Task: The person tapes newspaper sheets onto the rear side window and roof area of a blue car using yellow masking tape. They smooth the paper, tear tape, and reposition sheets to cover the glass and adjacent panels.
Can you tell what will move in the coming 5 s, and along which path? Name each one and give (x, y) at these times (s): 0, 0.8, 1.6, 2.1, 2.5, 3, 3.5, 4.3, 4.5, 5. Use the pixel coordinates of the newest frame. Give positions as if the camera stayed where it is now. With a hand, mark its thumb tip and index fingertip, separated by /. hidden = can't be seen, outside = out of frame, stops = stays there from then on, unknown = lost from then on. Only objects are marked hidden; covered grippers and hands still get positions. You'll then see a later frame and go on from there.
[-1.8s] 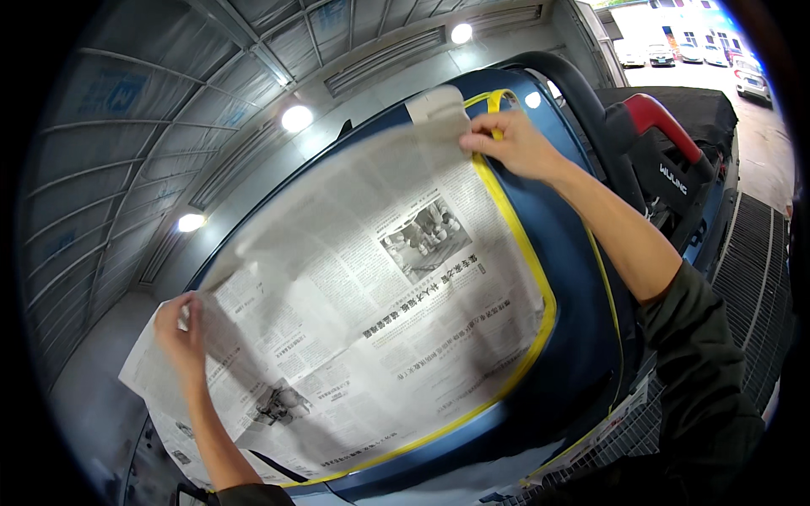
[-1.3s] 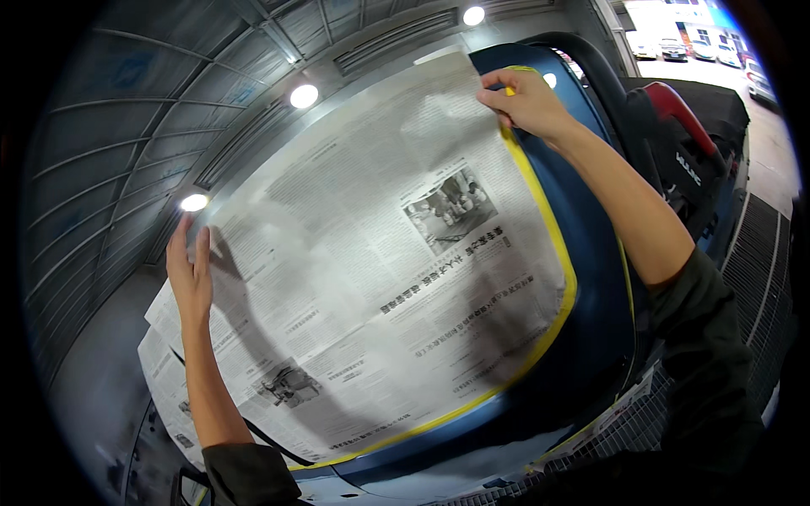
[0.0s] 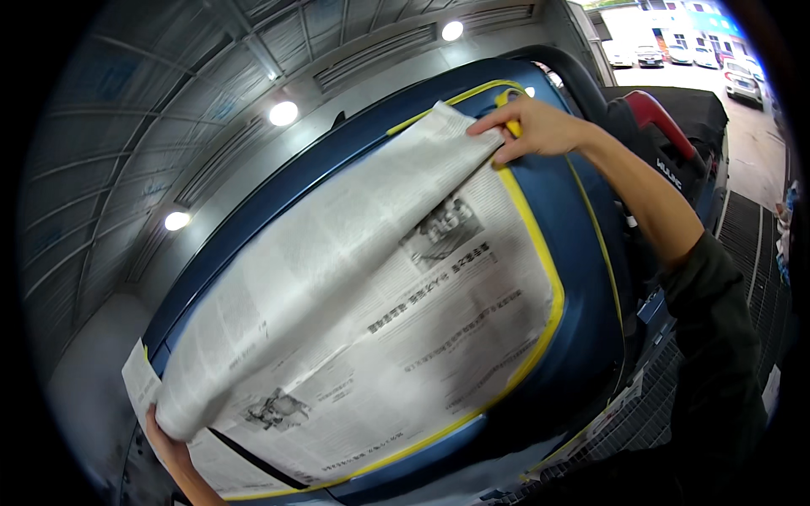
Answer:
large newspaper sheet: (361, 304) (380, 320) (370, 317) (380, 306) (377, 305) (375, 311) (367, 321) (342, 343) (340, 342) (349, 336)
roll of yellow masking tape: (514, 110) (469, 106) (479, 80) (491, 88) (488, 87) (492, 92) (451, 121) (394, 134) (402, 128) (384, 142)
left hand: (146, 406)/(155, 394) (197, 483)/(196, 473) (340, 239)/(320, 196) (326, 227)/(306, 246) (277, 266)/(262, 246) (254, 278)/(236, 298) (278, 310)/(242, 274) (194, 347)/(192, 365) (189, 342)/(191, 360) (180, 339)/(187, 360)
right hand: (498, 162)/(473, 134) (478, 186)/(459, 165) (465, 173)/(456, 135) (464, 160)/(453, 128) (467, 164)/(460, 138) (468, 163)/(470, 147) (415, 208)/(402, 172) (360, 209)/(382, 195) (370, 211)/(386, 191) (362, 223)/(377, 202)

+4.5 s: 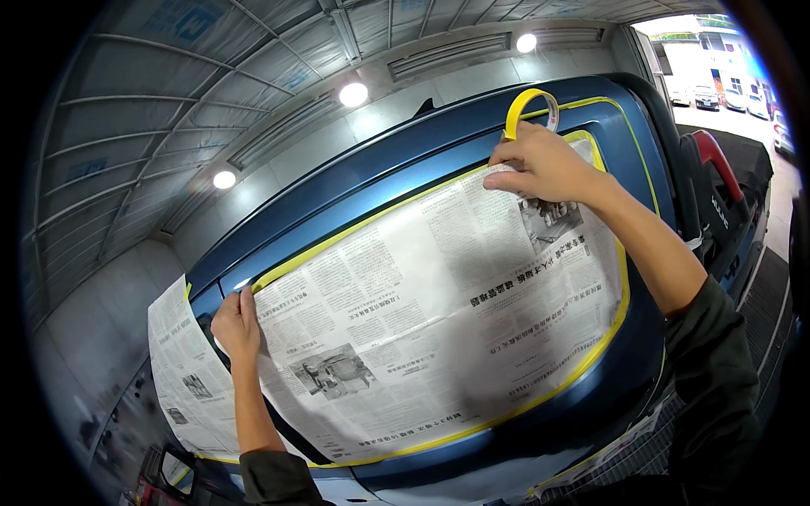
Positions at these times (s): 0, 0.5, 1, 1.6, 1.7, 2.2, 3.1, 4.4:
large newspaper sheet: (430, 310) (438, 306) (419, 322) (415, 320) (418, 319) (434, 301) (477, 283) (443, 294)
roll of yellow masking tape: (532, 116) (511, 125) (553, 115) (559, 119) (561, 124) (552, 130) (609, 121) (554, 124)
left hand: (245, 289)/(241, 309) (235, 283)/(236, 308) (197, 324)/(215, 332) (219, 312)/(212, 311) (222, 313)/(216, 312) (348, 258)/(336, 246) (378, 233)/(381, 231) (319, 269)/(297, 268)
right hand: (491, 184)/(503, 171) (480, 195)/(492, 179) (517, 177)/(530, 165) (513, 173)/(527, 167) (514, 174)/(525, 163) (503, 178)/(511, 165) (559, 159)/(572, 145) (510, 178)/(518, 163)

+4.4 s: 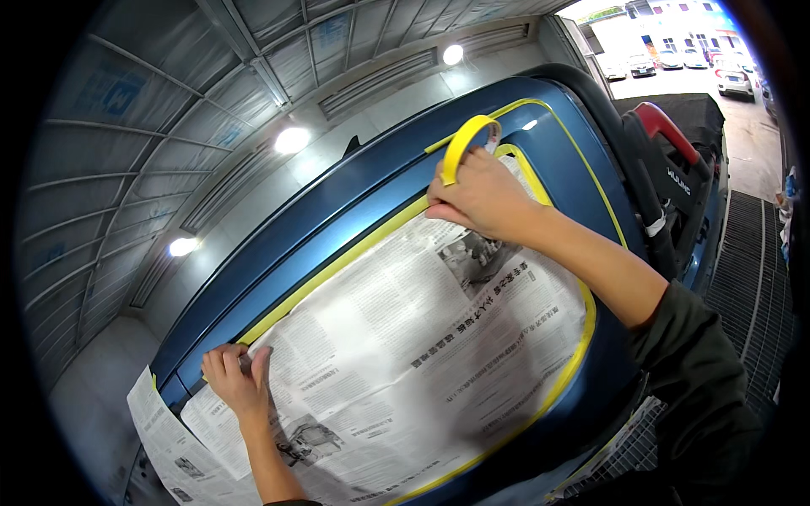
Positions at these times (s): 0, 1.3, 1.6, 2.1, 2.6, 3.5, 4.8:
large newspaper sheet: (386, 354) (404, 362) stops
roll of yellow masking tape: (471, 145) (263, 374) (246, 384) (254, 378) (252, 379) hidden hidden
left hand: (263, 348)/(242, 352) (230, 387)/(223, 378) (252, 403)/(236, 379) (248, 396)/(239, 384) (243, 394)/(240, 385) (216, 364)/(217, 374) (280, 374)/(239, 350)
right hand: (431, 218)/(438, 199) (280, 393)/(233, 353) (264, 407)/(227, 378) (259, 414)/(225, 397) (255, 415)/(222, 393) (273, 323)/(290, 312) (356, 252)/(367, 235)

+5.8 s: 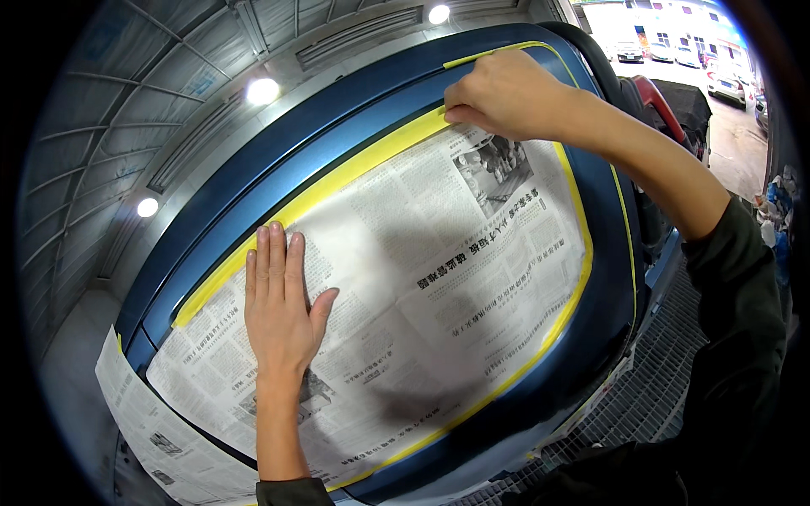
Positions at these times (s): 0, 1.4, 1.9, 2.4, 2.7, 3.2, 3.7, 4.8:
roll of yellow masking tape: hidden hidden hidden (555, 92) (565, 84) (582, 71) (599, 59) (603, 127)
left hand: (335, 287)/(293, 233) (441, 231)/(406, 160) (481, 209)/(454, 134) (490, 206)/(461, 130) (510, 192)/(476, 117) (533, 165)/(507, 99) (544, 163)/(520, 98) (393, 148)/(382, 145)
right hand: (453, 112)/(461, 105) (486, 100)/(501, 95) (493, 102)/(500, 99) (547, 121)/(536, 107) (521, 82)/(531, 83) (522, 84)/(529, 82) (591, 49)/(580, 47) (598, 120)/(588, 121)

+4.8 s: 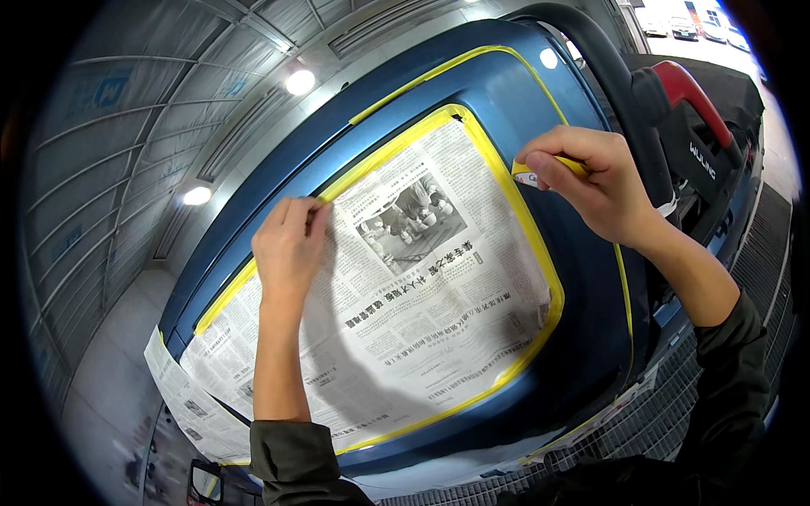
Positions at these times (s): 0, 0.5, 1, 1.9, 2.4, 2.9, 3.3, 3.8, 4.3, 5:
large newspaper sheet: (358, 310) (358, 310) (358, 310) (358, 310) (358, 310) (358, 310) (358, 310) (358, 310) (358, 310) (352, 330)
roll of yellow masking tape: (544, 172) (484, 240) (511, 220) (613, 189) (614, 204) (604, 207) (601, 208) (601, 217) (609, 223) (453, 298)
short piece of yellow tape: hidden hidden hidden (450, 146) (438, 123) (434, 125) (438, 122) (435, 121) hidden hidden
left hand: (321, 208)/(309, 208) (336, 280)/(329, 273) (437, 243)/(432, 229) (439, 144)/(436, 148) (435, 120)/(424, 125) (424, 119)/(405, 128) (432, 114)/(412, 127) (441, 142)/(412, 147) (431, 128)/(419, 134) (189, 361)/(186, 369)
right hand: (531, 165)/(524, 164) (480, 242)/(449, 211) (525, 238)/(483, 191) (614, 160)/(600, 169) (617, 185)/(604, 195) (607, 189)/(594, 198) (605, 190)/(592, 199) (604, 195)/(591, 204) (613, 195)/(600, 204) (459, 286)/(444, 268)

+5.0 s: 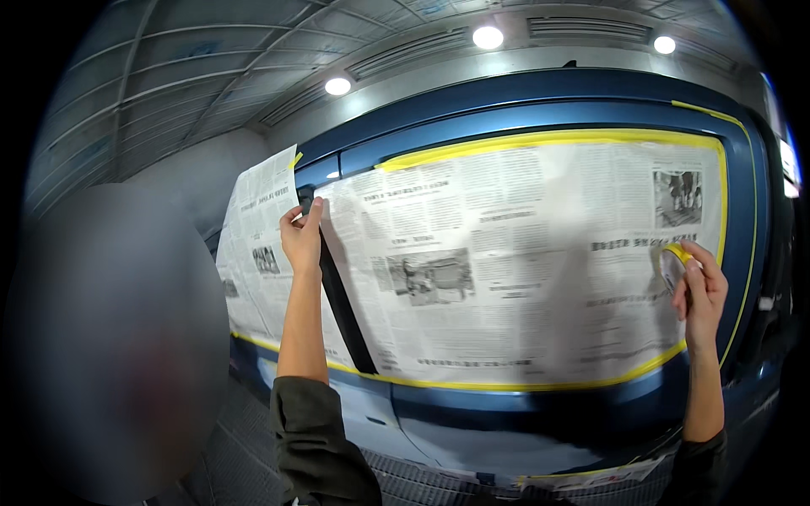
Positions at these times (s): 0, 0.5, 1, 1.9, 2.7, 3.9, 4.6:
large newspaper sheet: (519, 266) (516, 267) (530, 261) (562, 260) (562, 260) (562, 260) hidden
roll of yellow masking tape: (677, 268) (474, 245) (435, 185) (351, 224) (365, 253) hidden hidden
left hand: (319, 202)/(301, 212) (338, 183)/(331, 177) (348, 182)/(338, 174) (343, 229)/(345, 216) (349, 241)/(342, 220) outside unknown
right hand: (690, 260)/(679, 243) (464, 239)/(460, 216) (408, 209)/(400, 182) (347, 235)/(339, 196) (355, 280)/(335, 248) unknown

